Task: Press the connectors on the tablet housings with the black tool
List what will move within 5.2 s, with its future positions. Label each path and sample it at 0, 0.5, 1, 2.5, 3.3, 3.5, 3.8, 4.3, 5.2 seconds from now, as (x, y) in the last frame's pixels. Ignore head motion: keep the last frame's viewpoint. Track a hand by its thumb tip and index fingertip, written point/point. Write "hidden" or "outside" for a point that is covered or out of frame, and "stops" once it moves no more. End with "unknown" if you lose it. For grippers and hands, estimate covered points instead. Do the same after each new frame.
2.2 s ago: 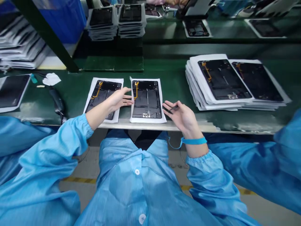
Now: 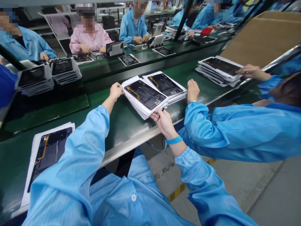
black tablet housing on white foam sheet: (145, 94) (144, 97) (135, 115) (102, 132) stops
thin black tweezers tool: (160, 114) (165, 120) (155, 133) (115, 135) (120, 137) (121, 138) (117, 141) stops
left hand: (128, 87)/(124, 87) (116, 96)/(115, 97) (115, 108)/(112, 113) (111, 154)/(110, 150) (107, 152)/(111, 148) (108, 154)/(111, 148) (105, 156)/(111, 150) (104, 153)/(111, 154) (107, 153)/(112, 150)
right hand: (154, 105)/(156, 111) (160, 111)/(159, 116) (146, 127)/(155, 133) (109, 135)/(114, 140) (114, 138)/(118, 142) (115, 138)/(120, 142) (114, 139)/(115, 145) (112, 140)/(114, 146) (112, 144)/(113, 147)

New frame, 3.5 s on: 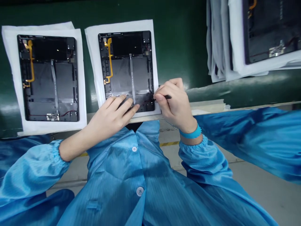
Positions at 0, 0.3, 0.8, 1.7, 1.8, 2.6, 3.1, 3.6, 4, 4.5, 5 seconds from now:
thin black tweezers tool: (163, 97) (157, 100) (153, 102) (152, 102) (151, 102) (154, 100) (155, 99) (162, 96) stops
left hand: (131, 112)/(137, 105) (126, 113)/(135, 107) (126, 109)/(133, 111) (130, 110)/(135, 107) (129, 111)/(136, 106) (129, 113)/(135, 108) (130, 112)/(137, 108) (137, 101)/(136, 103) (139, 104)/(134, 102) stops
right hand: (157, 94)/(155, 101) (154, 96)/(147, 105) (151, 98)/(144, 105) (147, 103)/(142, 104) (145, 102)/(141, 104) (149, 98)/(145, 105) (151, 95)/(147, 103) (160, 91)/(151, 98) (160, 92)/(152, 100) stops

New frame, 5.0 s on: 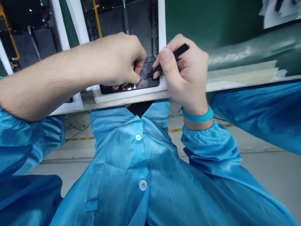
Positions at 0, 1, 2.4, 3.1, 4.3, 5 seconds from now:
black tablet housing on white foam sheet: (120, 26) (120, 26) (120, 26) (116, 56) hidden (33, 75)
thin black tweezers tool: (166, 63) (160, 64) hidden (137, 120) (116, 142) (81, 118)
left hand: (138, 77)/(133, 79) (127, 92)/(138, 84) (120, 38)/(123, 16) outside/(75, 8) unknown

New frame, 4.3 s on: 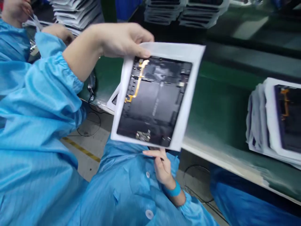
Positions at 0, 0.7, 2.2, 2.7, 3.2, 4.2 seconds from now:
black tablet housing on white foam sheet: (153, 100) (132, 94) hidden (139, 91) stops
black tablet housing on white foam sheet: (291, 118) (291, 118) outside outside outside (291, 118)
thin black tweezers tool: (160, 158) (160, 131) hidden hidden hidden hidden
left hand: (165, 56)/(144, 61) (142, 71)/(140, 67) (286, 83)/(282, 80) outside/(289, 75) outside/(294, 75) (279, 80)/(272, 74)
right hand: (154, 156)/(139, 154) (160, 129)/(143, 134) unknown

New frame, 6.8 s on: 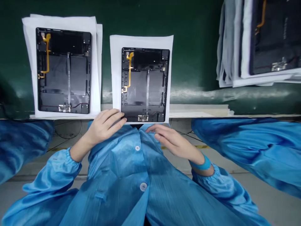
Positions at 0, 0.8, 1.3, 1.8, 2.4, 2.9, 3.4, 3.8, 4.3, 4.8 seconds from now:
thin black tweezers tool: hidden (184, 95) (181, 96) (180, 100) (181, 104) (172, 105) (173, 106) (171, 106) (172, 105) (173, 104)
left hand: (120, 121)/(126, 121) (127, 112)/(137, 107) (152, 114)/(154, 111) (150, 112)/(153, 110) (144, 114)/(150, 113) (147, 111)/(148, 113) (149, 116)/(149, 110) (149, 113)/(149, 111) (145, 115)/(152, 110) (152, 116)/(151, 109)
right hand: (152, 136)/(150, 142) (186, 88)/(171, 98) (179, 89)/(168, 100) (177, 97)/(168, 104) (178, 101)/(167, 108) (168, 105)/(161, 109) (171, 103)/(160, 108) (167, 104)/(159, 109) (170, 103)/(160, 107) (173, 101)/(162, 105)

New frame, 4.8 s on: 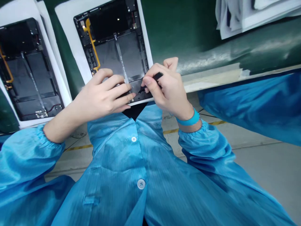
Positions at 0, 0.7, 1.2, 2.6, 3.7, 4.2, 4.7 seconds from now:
thin black tweezers tool: (150, 83) (161, 73) (166, 75) (163, 75) (160, 76) (160, 76) (177, 76)
left hand: (131, 103)/(133, 95) (128, 105)/(137, 98) (131, 101)/(139, 95) (147, 82)/(136, 78) (142, 82)/(134, 80) (142, 84)/(130, 78) (145, 74)/(134, 73)
right hand: (144, 79)/(142, 88) (158, 63)/(150, 79) (169, 64)/(151, 80) (163, 63)/(155, 83) (158, 68)/(148, 83) (157, 68)/(152, 83) (182, 63)/(158, 80)

